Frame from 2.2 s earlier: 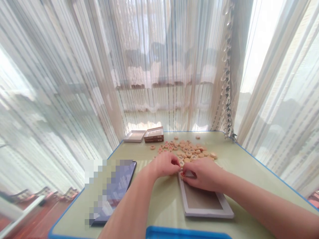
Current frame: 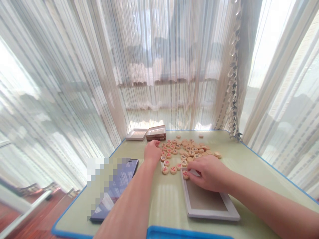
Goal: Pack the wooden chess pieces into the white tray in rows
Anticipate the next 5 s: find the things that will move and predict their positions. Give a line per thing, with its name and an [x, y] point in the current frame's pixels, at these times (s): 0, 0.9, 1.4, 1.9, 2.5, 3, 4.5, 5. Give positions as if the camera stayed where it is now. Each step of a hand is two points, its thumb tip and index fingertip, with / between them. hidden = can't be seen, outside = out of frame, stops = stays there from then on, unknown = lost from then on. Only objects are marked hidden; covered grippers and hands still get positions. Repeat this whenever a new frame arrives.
round wooden chess piece with red general character: hidden hidden hidden hidden [173, 145] [184, 150] [179, 151] [186, 160]
left hand: [157, 150]/[160, 143] [171, 146]/[171, 142] [176, 146]/[173, 143] [168, 146]/[170, 148] [175, 145]/[176, 143] [187, 149]/[184, 139] [177, 154]/[181, 151] [184, 163]/[184, 161]
right hand: [189, 172]/[192, 174] [189, 173]/[192, 175] [190, 170]/[194, 173] [190, 170]/[197, 174] [191, 165]/[195, 169] [192, 155]/[190, 150] [191, 163]/[188, 166] [191, 161]/[189, 165]

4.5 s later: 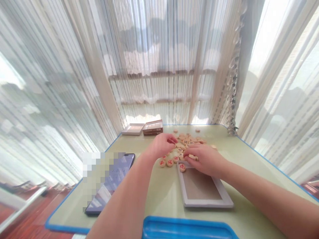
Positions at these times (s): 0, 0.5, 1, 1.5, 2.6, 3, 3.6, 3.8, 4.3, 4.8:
round wooden chess piece with red general character: [176, 144] [183, 153] [185, 145] [184, 143] [187, 144] [185, 155] [182, 164] stops
left hand: [174, 147]/[178, 145] [181, 156]/[181, 154] [187, 146]/[186, 147] [187, 142]/[184, 143] [185, 144]/[187, 150] [180, 145]/[178, 148] [181, 144]/[179, 148] [181, 143]/[179, 147] [170, 138]/[169, 143] [165, 147]/[163, 150]
right hand: [187, 156]/[185, 158] [188, 154]/[186, 158] [186, 146]/[184, 148] [186, 145]/[185, 142] [188, 146]/[185, 141] [186, 158]/[183, 154] [185, 167]/[183, 166] stops

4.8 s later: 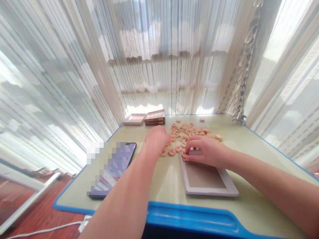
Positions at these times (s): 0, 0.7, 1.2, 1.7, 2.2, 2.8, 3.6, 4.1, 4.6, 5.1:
round wooden chess piece with red character: hidden hidden [173, 131] [187, 140] [195, 135] [197, 151] [189, 168] [188, 167] [187, 167] [186, 165]
left hand: [167, 137]/[166, 139] [170, 143]/[166, 142] [179, 137]/[175, 139] [188, 139]/[185, 143] [180, 137]/[179, 140] [177, 136]/[174, 142] [175, 132]/[174, 140] stops
right hand: [187, 158]/[188, 156] [187, 158]/[187, 153] [187, 150]/[188, 147] [189, 143]/[187, 139] [196, 139]/[196, 135] [198, 159]/[197, 153] [193, 172]/[193, 169] [193, 172]/[190, 170] [190, 172]/[190, 170] [189, 169]/[185, 168]

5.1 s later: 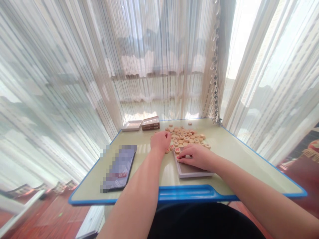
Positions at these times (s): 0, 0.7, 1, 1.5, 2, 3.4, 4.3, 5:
left hand: [169, 133]/[168, 140] [168, 133]/[168, 139] [169, 133]/[168, 140] [167, 133]/[168, 136] [171, 149]/[173, 147] [165, 132]/[163, 132] [169, 137]/[168, 137] [170, 136]/[170, 133]
right hand: [181, 160]/[178, 160] [182, 152]/[180, 151] [183, 152]/[179, 152] [186, 144]/[183, 144] [186, 140]/[183, 141] [192, 138]/[190, 140] [196, 138]/[194, 141] [192, 143]/[188, 145]

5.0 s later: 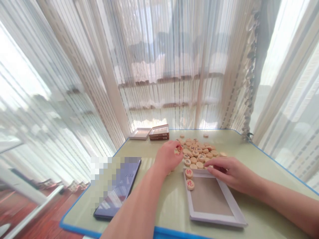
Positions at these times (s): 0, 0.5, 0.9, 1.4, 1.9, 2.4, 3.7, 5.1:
left hand: [179, 152]/[180, 149] [178, 158]/[175, 157] [154, 147]/[158, 143] [157, 154]/[163, 147] [180, 152]/[185, 149] [191, 156]/[194, 154] [184, 153]/[188, 154] [182, 154]/[186, 151]
right hand: [210, 168]/[203, 169] [212, 162]/[207, 161] [212, 159]/[208, 158] [210, 154]/[208, 148] [210, 156]/[207, 151] [210, 159]/[204, 155] [213, 157]/[211, 155] [222, 169]/[226, 170]

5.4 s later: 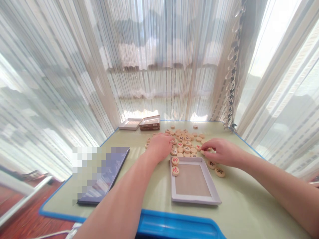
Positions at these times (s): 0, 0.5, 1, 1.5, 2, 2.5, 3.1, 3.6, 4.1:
left hand: [170, 142]/[174, 142] [177, 149]/[182, 153] [178, 148]/[175, 149] [175, 143]/[177, 145] [173, 152]/[180, 157] [172, 151]/[182, 155] [169, 152]/[178, 155] [177, 153]/[174, 155] [176, 145]/[173, 153]
right hand: [206, 153]/[203, 154] [205, 147]/[198, 146] [198, 153]/[198, 152] [197, 146]/[195, 149] [197, 151]/[192, 151] [194, 155]/[189, 158] [194, 161]/[186, 157] [194, 160]/[187, 157] [196, 154]/[190, 155]

